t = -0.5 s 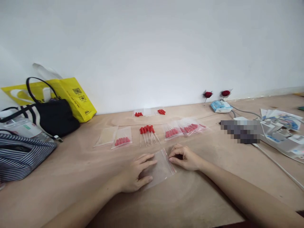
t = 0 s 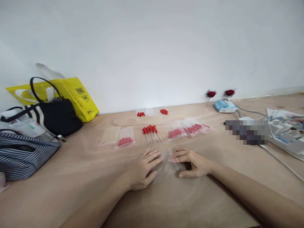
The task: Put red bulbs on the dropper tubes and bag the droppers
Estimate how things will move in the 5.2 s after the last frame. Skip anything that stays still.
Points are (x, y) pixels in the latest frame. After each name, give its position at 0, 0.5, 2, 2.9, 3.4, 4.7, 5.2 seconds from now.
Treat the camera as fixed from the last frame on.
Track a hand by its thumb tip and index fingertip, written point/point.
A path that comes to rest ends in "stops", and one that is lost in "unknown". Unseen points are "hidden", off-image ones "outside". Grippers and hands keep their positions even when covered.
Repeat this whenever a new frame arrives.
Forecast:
dropper with red bulb: (158, 134) (158, 134) (177, 146) (167, 161) stops
dropper with red bulb: (155, 133) (155, 133) (155, 133) (155, 133) (156, 134) (169, 155) (167, 157)
left hand: (156, 173)/(164, 160) (158, 176)/(163, 160) (156, 175)/(161, 159) (155, 174)/(160, 158) (156, 177)/(160, 161) (154, 172)/(159, 156) (154, 174)/(159, 157)
right hand: (181, 179)/(168, 163) (168, 143)/(166, 142) (183, 141)/(184, 141) (160, 131)/(161, 127) (153, 128)/(154, 129) (176, 154)/(176, 154) (158, 134)/(158, 129)

